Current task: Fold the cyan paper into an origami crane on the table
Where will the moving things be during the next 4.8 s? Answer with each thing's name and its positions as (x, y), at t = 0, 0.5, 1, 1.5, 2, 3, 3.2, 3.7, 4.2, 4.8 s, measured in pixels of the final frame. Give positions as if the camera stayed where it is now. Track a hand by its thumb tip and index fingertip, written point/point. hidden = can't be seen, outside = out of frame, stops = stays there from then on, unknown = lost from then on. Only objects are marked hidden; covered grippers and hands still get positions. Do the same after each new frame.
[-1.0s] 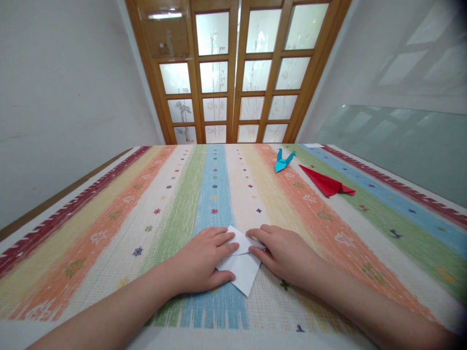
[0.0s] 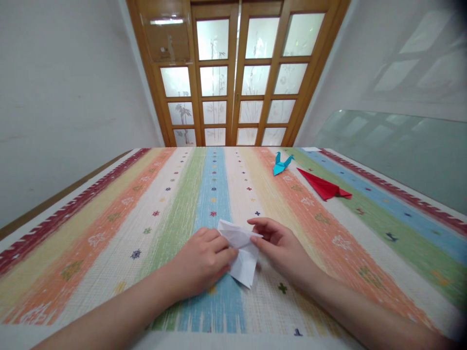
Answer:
white folded origami paper: (240, 251) (246, 247) (245, 253) (229, 265) (237, 264) (232, 250) stops
left hand: (232, 266)/(237, 257) (240, 265)/(247, 251) (235, 245)/(238, 251) (229, 240)/(231, 236) (219, 254)/(231, 248) (221, 257)/(229, 233) (221, 255)/(230, 245) (223, 256)/(232, 242) stops
right hand: (252, 237)/(248, 225) (257, 284)/(244, 286) (231, 317)/(226, 322) (256, 256)/(238, 246) (255, 253)/(242, 257) (247, 244)/(241, 245) (246, 246)/(237, 244) (244, 249)/(233, 245) (244, 252)/(231, 245) (244, 253)/(233, 239)

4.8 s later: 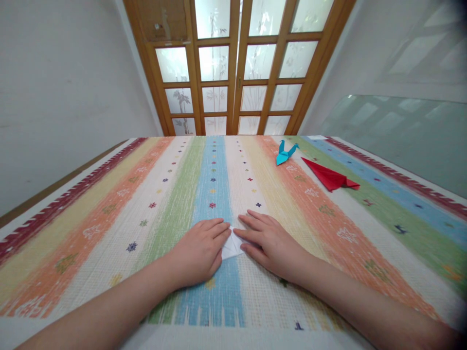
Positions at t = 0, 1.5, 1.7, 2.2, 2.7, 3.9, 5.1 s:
white folded origami paper: (231, 244) (236, 240) (237, 240) (237, 239) (234, 240) (240, 262) (224, 238)
left hand: (222, 251)/(234, 232) (226, 269)/(242, 256) (228, 269)/(241, 254) (231, 261)/(239, 243) (229, 249)/(237, 242) (223, 244)/(242, 241) (222, 223)/(229, 225)
right hand: (244, 245)/(232, 231) (264, 243)/(244, 241) (263, 253)/(242, 241) (253, 248)/(238, 238) (245, 244)/(237, 243) (244, 243)/(234, 240) (252, 217)/(249, 226)

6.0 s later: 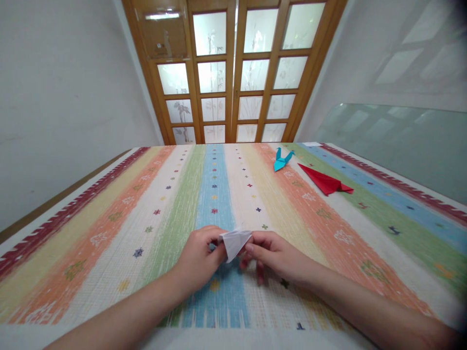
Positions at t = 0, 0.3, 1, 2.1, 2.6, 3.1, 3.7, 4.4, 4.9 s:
left hand: (231, 244)/(239, 250) (237, 254)/(248, 261) (236, 247)/(249, 259) (232, 256)/(231, 232) (230, 260)/(234, 237) (230, 242)/(235, 237) (234, 237)/(237, 237) (236, 249)/(242, 238) (241, 259)/(244, 238)
right hand: (242, 247)/(239, 256) (246, 241)/(251, 262) (245, 239)/(249, 247) (249, 229)/(252, 240) (249, 229)/(254, 239) (253, 225)/(255, 240) (250, 234)/(245, 223) (246, 255)/(239, 224) (244, 263)/(233, 231)

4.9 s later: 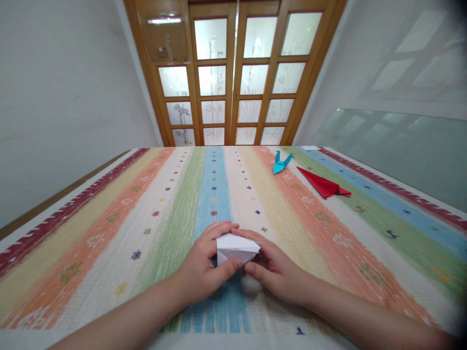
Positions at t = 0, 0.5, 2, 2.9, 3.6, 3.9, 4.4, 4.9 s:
white folded origami paper: (236, 250) (239, 249) (234, 242) (233, 239) (224, 253) (231, 251) (243, 244) (240, 248)
left hand: (241, 262)/(244, 241) (240, 254)/(242, 252) (228, 234)/(230, 234) (223, 230)/(225, 229) (226, 237)/(222, 229) (223, 226)/(223, 221) (240, 250)/(234, 220) (230, 233)/(235, 229)
right hand: (244, 266)/(233, 234) (246, 251)/(238, 241) (246, 247)/(240, 240) (251, 241)/(244, 238) (246, 251)/(236, 232) (246, 251)/(242, 241) (247, 236)/(243, 235) (245, 238)/(240, 237)

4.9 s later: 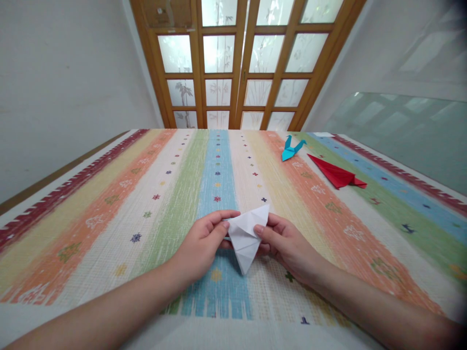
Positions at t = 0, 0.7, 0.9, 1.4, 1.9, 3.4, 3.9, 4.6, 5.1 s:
white folded origami paper: (247, 236) (255, 238) (256, 238) (259, 250) (263, 260) (269, 262) (256, 250) (253, 236) (256, 233)
left hand: (238, 221)/(241, 216) (245, 237)/(249, 227) (248, 246)/(255, 235) (249, 251)/(254, 239) (248, 253)/(255, 241) (244, 246)/(247, 236) (239, 231)/(238, 226) (233, 220)/(231, 221) (243, 244)/(246, 220)
right hand: (253, 226)/(246, 225) (253, 233)/(248, 227) (254, 236)/(247, 229) (254, 234)/(245, 235) (262, 245)/(244, 245) (266, 237)/(260, 257) (269, 223)/(249, 236) (253, 251)/(255, 202) (256, 232)/(248, 212)

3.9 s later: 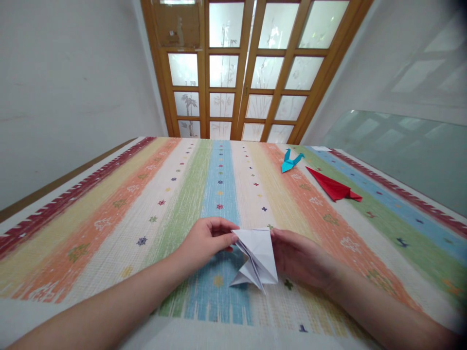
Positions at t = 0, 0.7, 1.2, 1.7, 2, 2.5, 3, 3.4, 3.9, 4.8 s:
white folded origami paper: (256, 256) (253, 243) (257, 240) (256, 248) (256, 242) (256, 243) (259, 249) (252, 265) (235, 245) (231, 248)
left hand: (241, 238)/(239, 233) (235, 227)/(233, 227) (244, 249)/(247, 228) (241, 242)/(239, 233) (241, 237)/(236, 234) (234, 253)/(242, 265) (232, 271)/(259, 256) (248, 251)/(249, 244) (232, 240)/(234, 221) (232, 261)/(229, 233)
right hand: (269, 231)/(250, 242) (254, 256)/(255, 211) (257, 239)/(249, 220) (252, 267)/(246, 221) (253, 250)/(254, 212) (262, 245)/(253, 236) (269, 244)/(260, 241) (265, 259)/(251, 256) (256, 251)/(246, 247) (250, 269)/(237, 259)

